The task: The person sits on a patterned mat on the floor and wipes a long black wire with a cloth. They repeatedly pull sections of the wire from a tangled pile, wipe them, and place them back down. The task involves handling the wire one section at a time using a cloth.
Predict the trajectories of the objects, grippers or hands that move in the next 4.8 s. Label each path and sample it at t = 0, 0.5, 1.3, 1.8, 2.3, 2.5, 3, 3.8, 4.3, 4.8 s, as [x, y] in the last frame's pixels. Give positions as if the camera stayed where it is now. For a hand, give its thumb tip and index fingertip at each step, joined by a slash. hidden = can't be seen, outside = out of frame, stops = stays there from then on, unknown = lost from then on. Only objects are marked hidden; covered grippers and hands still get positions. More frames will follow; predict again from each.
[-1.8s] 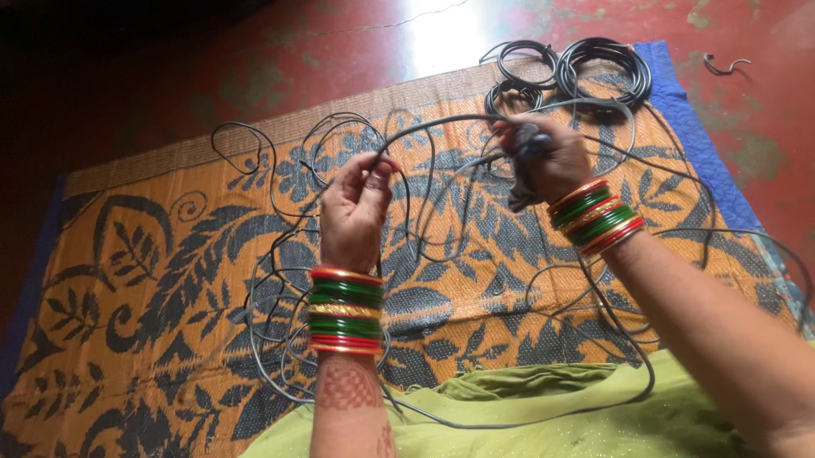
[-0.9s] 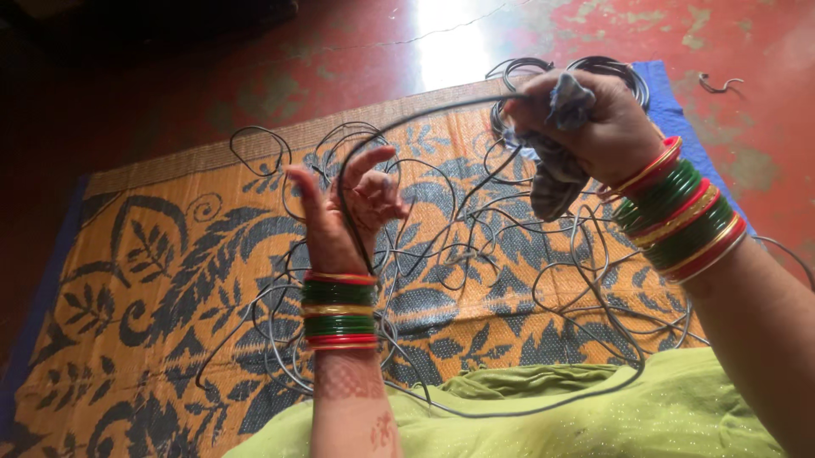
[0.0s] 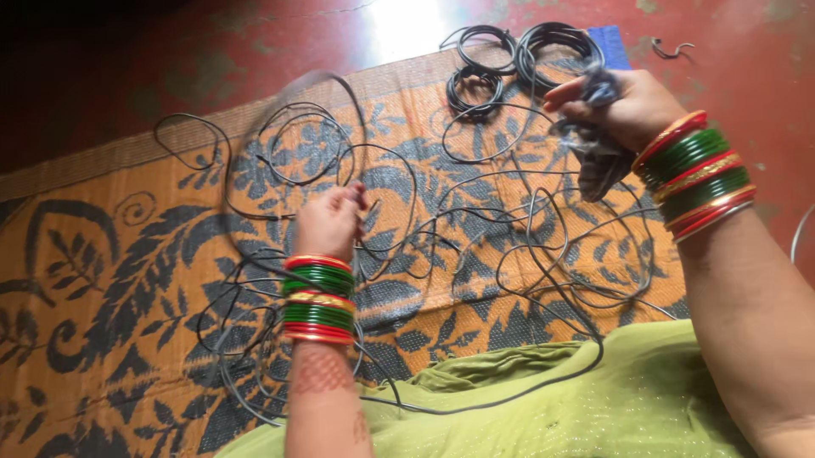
long black wire: [360, 178] [306, 208] [286, 223] [301, 263] [294, 214] [297, 220] [351, 186] [363, 185] [399, 160] [447, 150]
blue-grey cloth: [596, 134] [600, 136] [558, 197] [680, 219] [679, 207] [678, 202] [447, 276] [485, 197] [549, 99] [531, 105]
left hand: [356, 190]/[367, 197] [265, 143]/[283, 166] [226, 181]/[242, 181] [123, 204]/[127, 196] [22, 171]/[32, 167] [1, 141]/[20, 150] [46, 153]/[54, 150] [301, 197]/[303, 192] [309, 263]/[331, 250] [426, 176]/[434, 151]
right hand: [566, 109]/[554, 98] [561, 123]/[551, 115] [520, 205]/[531, 197] [694, 255]/[704, 240] [677, 220]/[695, 215] [672, 196]/[690, 195] [417, 296]/[422, 282] [444, 167]/[430, 171] [499, 89]/[512, 97] [461, 112]/[478, 114]

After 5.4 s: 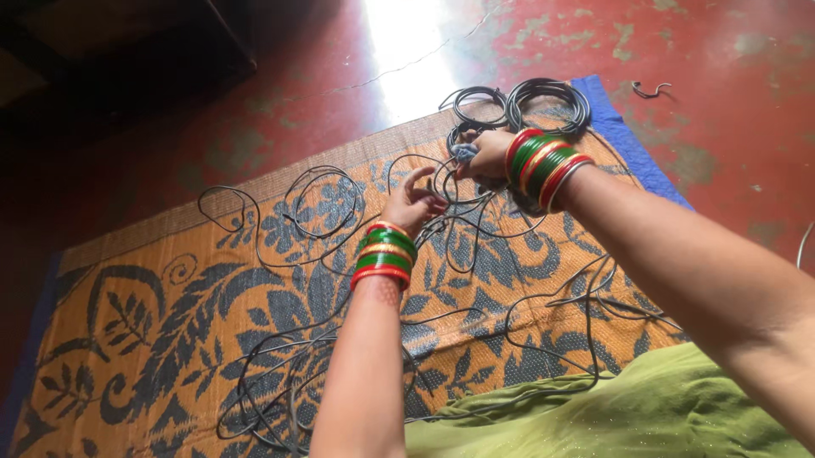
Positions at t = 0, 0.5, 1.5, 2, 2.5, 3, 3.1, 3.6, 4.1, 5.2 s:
long black wire: [452, 204] [472, 216] [437, 142] [439, 177] [449, 224] [465, 206] [453, 199] [421, 155] [422, 170] [448, 165]
blue-grey cloth: [478, 163] [473, 141] [518, 142] [507, 178] [499, 195] [517, 150] [520, 137] [482, 150] [516, 190] [546, 129]
left hand: [436, 198]/[435, 171] [448, 160]/[440, 154] [403, 132]/[390, 152] [403, 175]/[377, 199] [426, 224]/[401, 239] [428, 212]/[433, 205] [399, 198]/[408, 195] [391, 182]/[378, 165] [347, 182]/[346, 197] [417, 160]/[413, 174]
right hand: [455, 175]/[466, 169] [450, 160]/[463, 158] [494, 152]/[492, 141] [491, 179]/[485, 171] [506, 194]/[492, 194] [522, 139]/[511, 138] [523, 129]/[514, 126] [475, 152]/[472, 136] [508, 195]/[507, 186] [565, 83]/[552, 84]

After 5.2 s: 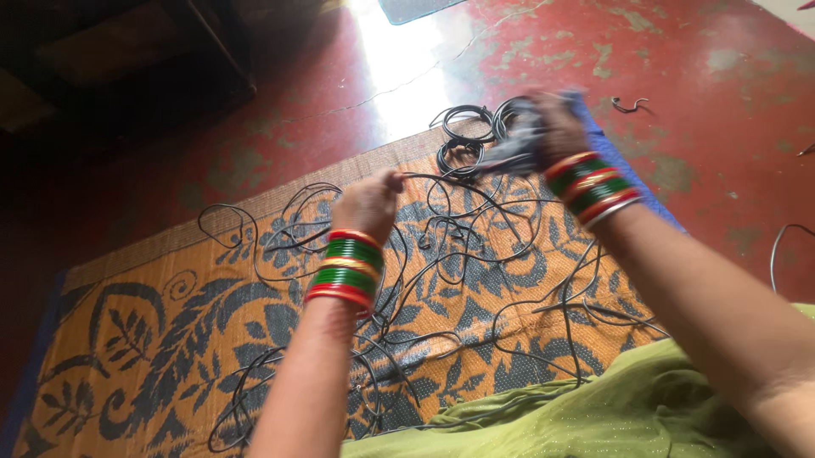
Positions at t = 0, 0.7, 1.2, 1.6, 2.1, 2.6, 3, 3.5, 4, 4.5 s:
long black wire: [433, 178] [423, 173] [438, 219] [427, 164] [412, 152] [430, 222] [403, 143] [411, 142] [423, 137] [435, 91]
blue-grey cloth: [525, 142] [495, 194] [438, 162] [531, 192] [541, 155] [436, 162] [497, 130] [474, 132] [489, 122] [485, 70]
left hand: [402, 174]/[399, 186] [385, 186]/[375, 193] [418, 169]/[417, 179] [366, 158]/[358, 169] [353, 152]/[352, 158] [419, 151]/[402, 158] [371, 165]/[354, 177] [382, 158]/[373, 170] [401, 154]/[395, 164] [412, 112]/[400, 126]
right hand: [540, 100]/[529, 101] [481, 185]/[477, 177] [417, 169]/[428, 150] [522, 205]/[523, 186] [542, 157]/[544, 144] [434, 170]/[430, 147] [486, 139]/[490, 119] [463, 127]/[462, 116] [485, 114]/[485, 104] [483, 69]/[480, 54]

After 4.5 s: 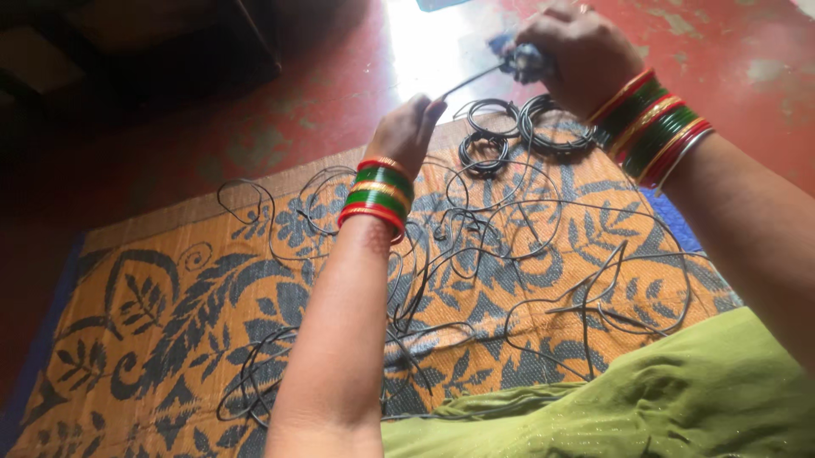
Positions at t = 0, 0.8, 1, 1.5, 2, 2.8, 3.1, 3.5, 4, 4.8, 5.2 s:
long black wire: [469, 80] [485, 126] [502, 105] [432, 96] [445, 101] [466, 99] [451, 147] [463, 251] [492, 284] [473, 248] [468, 241]
blue-grey cloth: [523, 61] [592, 81] [530, 94] [586, 64] [641, 34] [593, 95] [627, 100] [523, 154] [482, 250] [488, 159] [477, 154]
left hand: [443, 100]/[429, 114] [439, 159]/[436, 166] [496, 115]/[490, 115] [375, 148]/[373, 163] [413, 115]/[400, 127] [400, 142]/[407, 150] [342, 206]/[338, 221] [439, 143]/[450, 156] [449, 146]/[466, 158] [467, 166]/[472, 169] [457, 175]/[470, 178]
right hand: [522, 59]/[520, 43] [595, 75]/[595, 73] [522, 88]/[529, 80] [610, 65]/[609, 53] [602, 84]/[599, 70] [590, 84]/[597, 80] [618, 101]/[626, 93] [520, 160]/[510, 154] [462, 258]/[460, 246] [493, 157]/[484, 140] [475, 158]/[483, 138]

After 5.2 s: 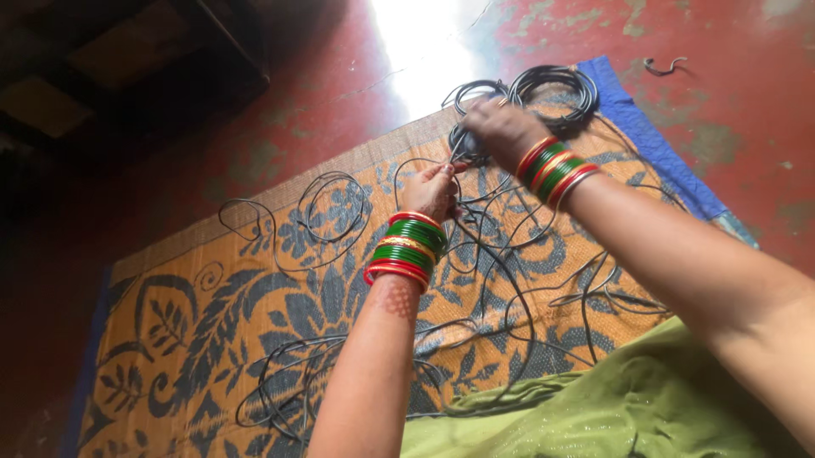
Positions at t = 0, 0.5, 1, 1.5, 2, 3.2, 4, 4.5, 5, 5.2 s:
long black wire: [469, 232] [495, 231] [480, 210] [456, 194] [447, 203] [451, 211] [425, 190] [415, 188] [421, 207] [443, 208]
blue-grey cloth: [469, 142] [482, 123] [465, 143] [458, 136] [445, 134] [523, 67] [468, 128] [492, 65] [559, 54] [569, 101]
left hand: [450, 165]/[465, 167] [470, 171]/[476, 184] [463, 176]/[476, 183] [443, 151]/[450, 171] [424, 140]/[423, 172] [424, 196]/[425, 230] [411, 204]/[416, 231] [424, 202]/[415, 238] [364, 236]/[365, 256] [350, 213]/[348, 218]
right hand: [468, 146]/[473, 125] [482, 116]/[482, 105] [455, 130]/[457, 122] [446, 143]/[441, 123] [441, 134]/[433, 120] [523, 65]/[515, 59] [465, 124]/[455, 112] [501, 69]/[489, 53] [552, 71]/[531, 53] [574, 109]/[543, 104]

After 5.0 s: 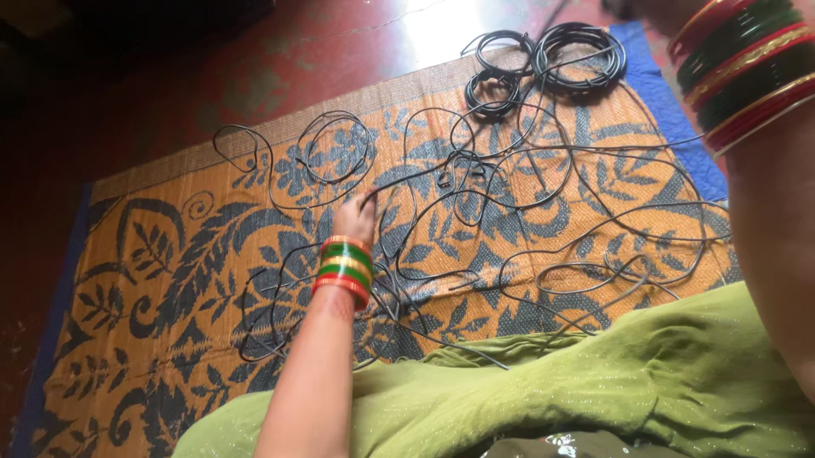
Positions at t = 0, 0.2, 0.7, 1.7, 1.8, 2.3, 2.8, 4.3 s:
long black wire: [439, 167] [462, 170] [425, 120] [384, 217] [385, 215] [361, 212] [375, 221] [386, 200]
blue-grey cloth: [620, 8] [622, 64] [459, 143] [529, 126] [548, 112] [588, 93] [535, 113] [499, 77]
left hand: [374, 191]/[373, 212] [363, 164]/[359, 170] [411, 110]/[400, 126] [358, 251]/[345, 263] [338, 253]/[329, 263] [289, 250]/[284, 251] [311, 234]/[309, 239] [390, 237]/[381, 261]
right hand: [608, 27]/[588, 3] [625, 75]/[591, 65] [473, 148]/[440, 119] [519, 86]/[512, 78] [542, 73]/[542, 60] [593, 31]/[599, 24] [523, 68]/[521, 64] [520, 64]/[516, 38]

